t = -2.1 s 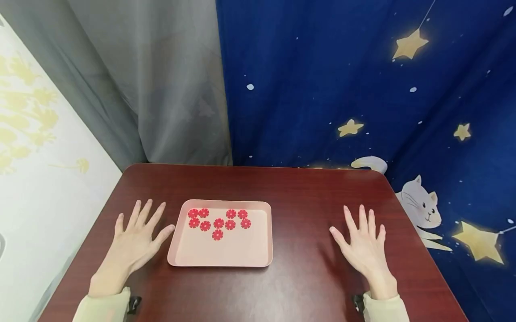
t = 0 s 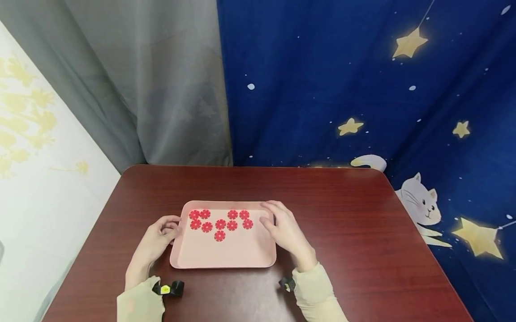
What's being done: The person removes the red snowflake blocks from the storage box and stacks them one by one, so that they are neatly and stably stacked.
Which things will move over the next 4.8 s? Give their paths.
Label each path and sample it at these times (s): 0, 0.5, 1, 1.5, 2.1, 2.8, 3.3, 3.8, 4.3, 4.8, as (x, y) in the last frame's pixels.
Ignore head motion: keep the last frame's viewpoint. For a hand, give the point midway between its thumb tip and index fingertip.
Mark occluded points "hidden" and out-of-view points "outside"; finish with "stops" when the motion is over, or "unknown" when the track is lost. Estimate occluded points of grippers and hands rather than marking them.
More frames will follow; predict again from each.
red snowflake block: (248, 224) (248, 224) (248, 224) (247, 224) (249, 223) (280, 199) (319, 198) (330, 210) (329, 216) (328, 217)
right hand: (257, 211) (247, 212) (243, 221) (244, 226) (243, 225) (274, 200) (313, 198) (326, 209) (325, 216) (328, 213)

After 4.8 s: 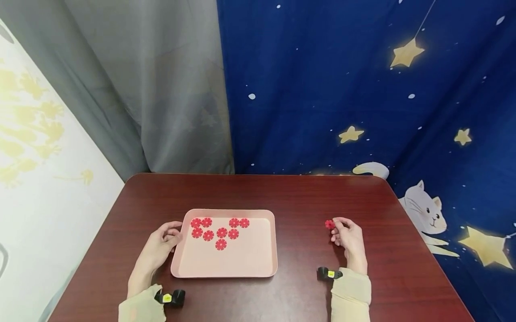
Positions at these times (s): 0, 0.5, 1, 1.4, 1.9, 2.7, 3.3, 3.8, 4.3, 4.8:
red snowflake block: (244, 223) (244, 223) (244, 223) (244, 223) (244, 223) (244, 224) (242, 228) (241, 217) (259, 203) (292, 200)
right hand: (330, 220) (318, 214) (274, 217) (253, 215) (240, 222) (237, 227) (235, 231) (233, 220) (254, 203) (289, 199)

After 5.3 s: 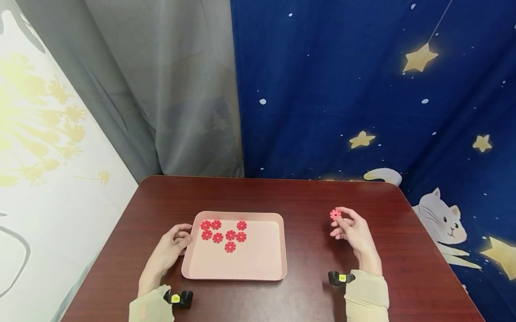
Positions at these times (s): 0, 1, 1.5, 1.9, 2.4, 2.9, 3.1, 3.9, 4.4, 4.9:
red snowflake block: (335, 215) (341, 230) stops
right hand: (332, 214) (340, 229) (339, 229) (340, 229) (339, 229) (339, 230) (340, 229) (329, 213) (287, 208) (252, 220)

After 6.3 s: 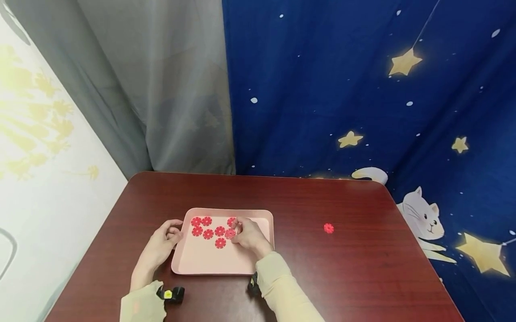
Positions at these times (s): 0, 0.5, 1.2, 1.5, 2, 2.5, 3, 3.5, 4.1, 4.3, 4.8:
red snowflake block: (230, 233) (230, 235) (228, 234) (230, 228) (245, 218) (290, 214) (326, 221) (334, 227) (332, 228) stops
right hand: (228, 236) (231, 234) (229, 234) (231, 228) (246, 220) (290, 216) (326, 224) (334, 229) stops

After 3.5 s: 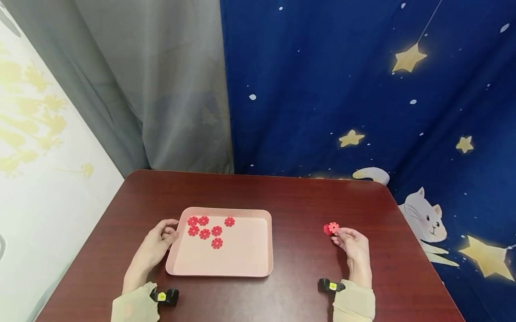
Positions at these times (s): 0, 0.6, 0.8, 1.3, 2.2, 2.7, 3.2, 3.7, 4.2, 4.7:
right hand: (334, 230) (333, 231) (333, 232) (332, 232) (330, 233) (331, 233) (324, 222) (298, 214) (273, 215) (247, 218)

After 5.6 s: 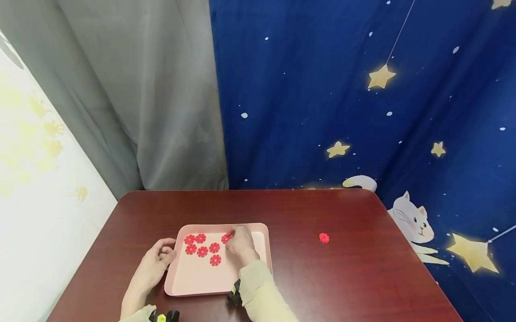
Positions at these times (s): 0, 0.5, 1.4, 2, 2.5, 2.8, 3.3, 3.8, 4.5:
red snowflake block: (227, 239) (227, 241) (227, 245) (229, 241) (261, 232) (286, 224) (325, 226) (326, 236) (325, 237)
right hand: (223, 242) (222, 244) (223, 248) (223, 242) (254, 232) (280, 224) (323, 225) (326, 236) (324, 236)

